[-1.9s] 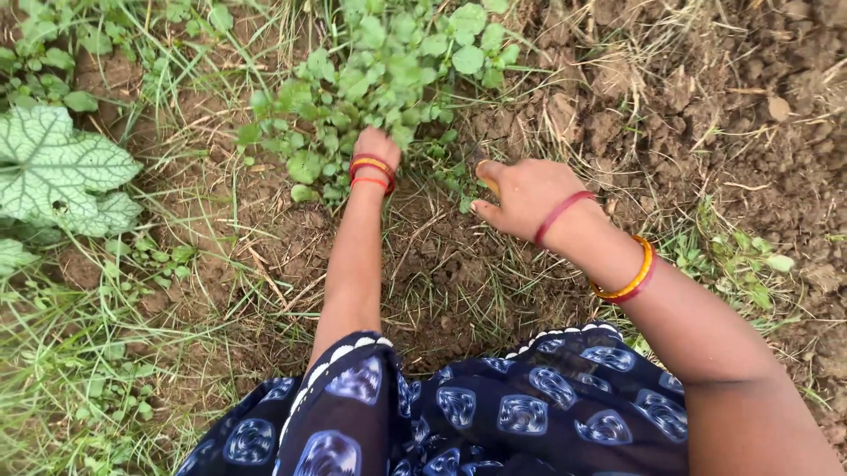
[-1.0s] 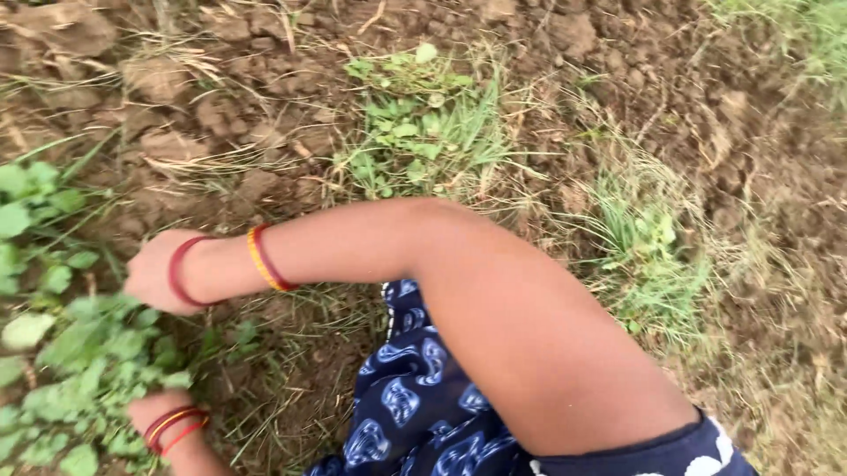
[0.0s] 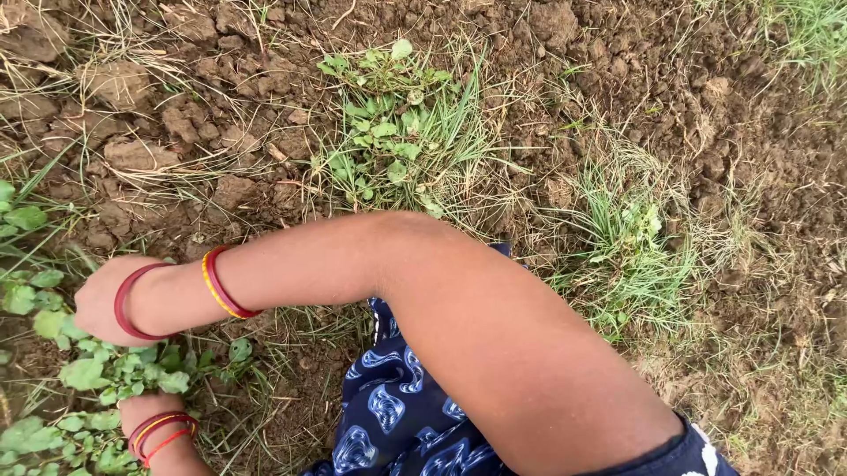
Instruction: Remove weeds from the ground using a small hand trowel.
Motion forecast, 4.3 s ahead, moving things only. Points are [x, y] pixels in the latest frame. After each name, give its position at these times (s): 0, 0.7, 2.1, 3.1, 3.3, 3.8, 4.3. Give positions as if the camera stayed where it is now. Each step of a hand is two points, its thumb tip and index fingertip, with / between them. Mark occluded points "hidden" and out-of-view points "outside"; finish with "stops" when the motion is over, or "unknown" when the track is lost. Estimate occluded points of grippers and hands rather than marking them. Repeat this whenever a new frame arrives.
hand trowel with wooden handle: hidden hidden hidden [101, 332] [145, 303] [148, 311] [173, 319]
bunch of round-leaved weeds: [116, 370] [89, 403] [227, 247] stops
left hand: [164, 383]/[151, 406] [171, 392]/[170, 407] [238, 238]/[210, 207] [89, 319]/[112, 296] [122, 308]/[140, 279] [158, 295]/[158, 276] [143, 310]/[153, 298]

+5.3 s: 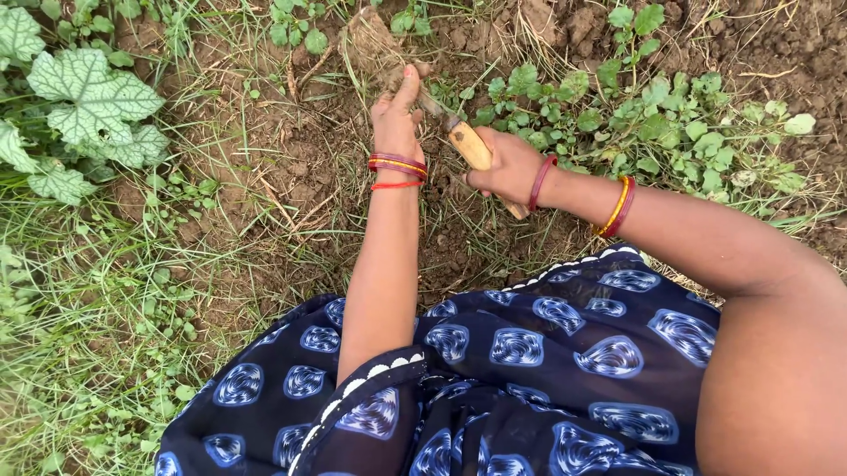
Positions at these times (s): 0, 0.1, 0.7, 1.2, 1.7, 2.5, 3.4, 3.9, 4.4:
hand trowel with wooden handle: [447, 119] [446, 123] [439, 140] [434, 141] [481, 78] [433, 118] [433, 124] [467, 68] outside
left hand: [411, 71]/[420, 70] [401, 71]/[407, 72] [376, 74]/[377, 92] [356, 66]/[363, 103] [406, 134]/[403, 124] [376, 70]/[374, 64] [338, 35]/[357, 59] [303, 30]/[308, 51] outside
right hand: [465, 180]/[474, 155] [466, 183]/[475, 158] [468, 197]/[473, 169] [463, 201]/[468, 179] [502, 136]/[510, 103] [464, 167]/[458, 133] [463, 175]/[465, 151] [482, 129]/[489, 107] [516, 46]/[519, 29]

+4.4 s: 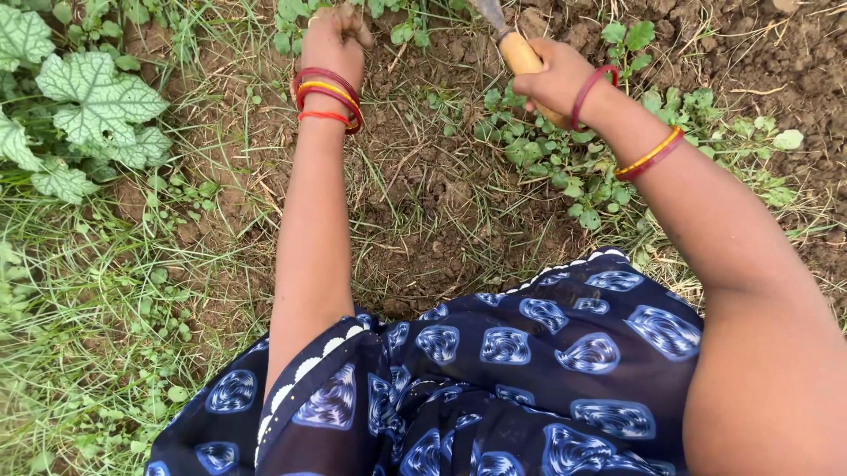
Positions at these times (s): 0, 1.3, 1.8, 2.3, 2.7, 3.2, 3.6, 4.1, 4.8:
hand trowel with wooden handle: [503, 33] [466, 33] [502, 74] [430, 84] [454, 104] [510, 103] stops
left hand: [349, 37]/[364, 26] [341, 47]/[342, 27] [341, 62]/[340, 45] [307, 80]/[304, 67] [316, 137]/[313, 117] [439, 228]/[444, 217] [437, 181]/[439, 162] [447, 192]/[447, 173] [405, 184]/[404, 160]
right hand: [514, 89]/[518, 71] [491, 92]/[481, 68] [525, 139]/[523, 96] [468, 144]/[469, 98] [459, 122]/[459, 98] [470, 192]/[490, 182] [550, 196]/[557, 180] [607, 161]/[610, 155] [570, 91]/[567, 58]

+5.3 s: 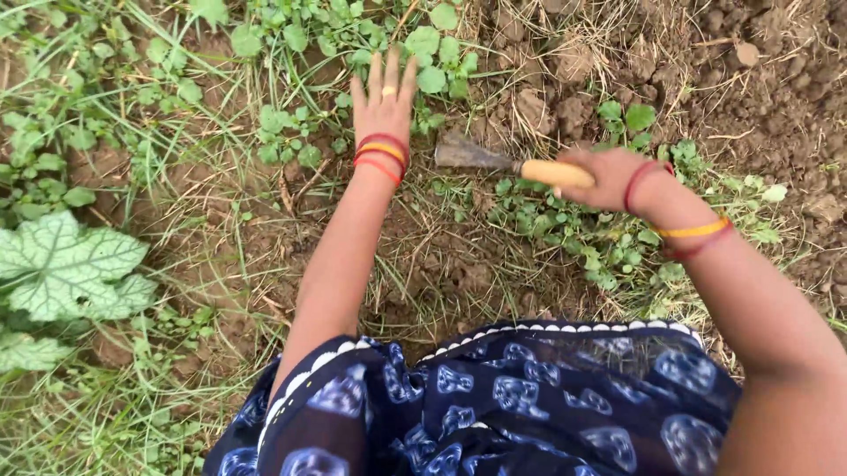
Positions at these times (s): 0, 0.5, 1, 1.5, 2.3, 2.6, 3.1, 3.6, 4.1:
hand trowel with wooden handle: [513, 167] [497, 195] [527, 176] [523, 169] [535, 157] [542, 160] [544, 170] [546, 182] [532, 193]
bunch of leafy weeds and grass: [430, 56] [430, 72] [344, 60] [417, 110] [441, 75] [447, 91] [295, 73] [275, 69] [267, 81]
left hand: [381, 110]/[410, 58] [391, 86]/[403, 72] [340, 99]/[333, 84] [401, 144]/[375, 101] [404, 129]/[379, 64] [386, 126]/[381, 91] [300, 83]/[297, 99] [305, 83]/[317, 92] [297, 86]/[312, 97]
right hand: [559, 196]/[560, 168] [540, 239]/[527, 192] [508, 218]/[499, 177] [486, 198]/[478, 178] [477, 188]/[472, 164] [483, 186]/[479, 165] [479, 191]/[482, 173] [481, 196]/[481, 175] [480, 213]/[480, 190]

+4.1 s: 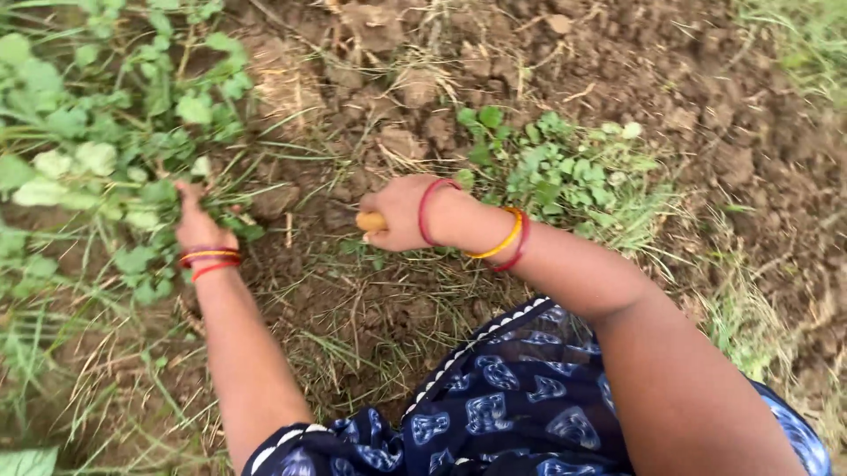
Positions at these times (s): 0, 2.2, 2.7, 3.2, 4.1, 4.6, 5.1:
hand trowel with wooden handle: [365, 221] [274, 212] [284, 207] [260, 218] [257, 177] [235, 167] [200, 197]
bunch of leafy weeds and grass: [119, 196] [208, 189] [201, 213] [134, 239] outside [142, 319] [164, 325]
left hand: [174, 180]/[198, 184] [206, 191]/[221, 190] [177, 204]/[192, 194] unknown
right hand: [371, 241]/[368, 218] [259, 268]/[267, 256] [294, 255]/[288, 208] [307, 233]/[289, 203] [306, 199]/[284, 165] [270, 192]/[250, 157] [237, 217]/[230, 189]

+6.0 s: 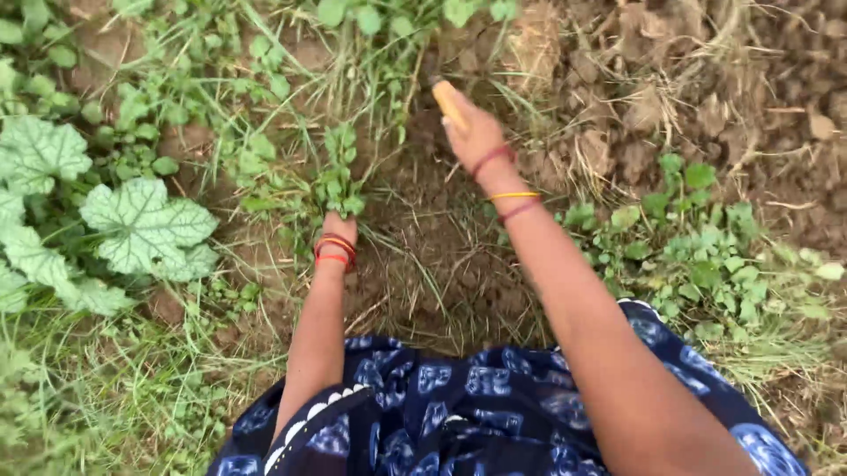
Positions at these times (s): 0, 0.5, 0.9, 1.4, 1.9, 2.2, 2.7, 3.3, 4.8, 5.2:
hand trowel with wooden handle: [438, 85] [465, 94] [448, 84] [444, 101] [442, 82] [437, 98] [466, 133] [400, 185] [393, 184] [413, 207]
bunch of leafy weeds and grass: [324, 178] [324, 190] [335, 204] [336, 203] [334, 199] [334, 198] [334, 194] [337, 200] [330, 134] [327, 129]
left hand: [353, 217]/[342, 216] [352, 219]/[344, 217] [363, 234]/[355, 234] [362, 229]/[355, 229] [361, 230]/[354, 230] [362, 230]/[353, 231] [361, 222]/[355, 224] [363, 224]/[357, 223] [366, 131]/[365, 121] [360, 126]/[361, 113]
right hand: [449, 126]/[455, 94] [477, 117]/[479, 88] [446, 111]/[451, 84] [446, 142]/[458, 107] [448, 129]/[456, 91] [441, 141]/[451, 106] [480, 169]/[481, 132] [413, 205]/[407, 179] [408, 215]/[410, 182] [427, 250]/[433, 211]

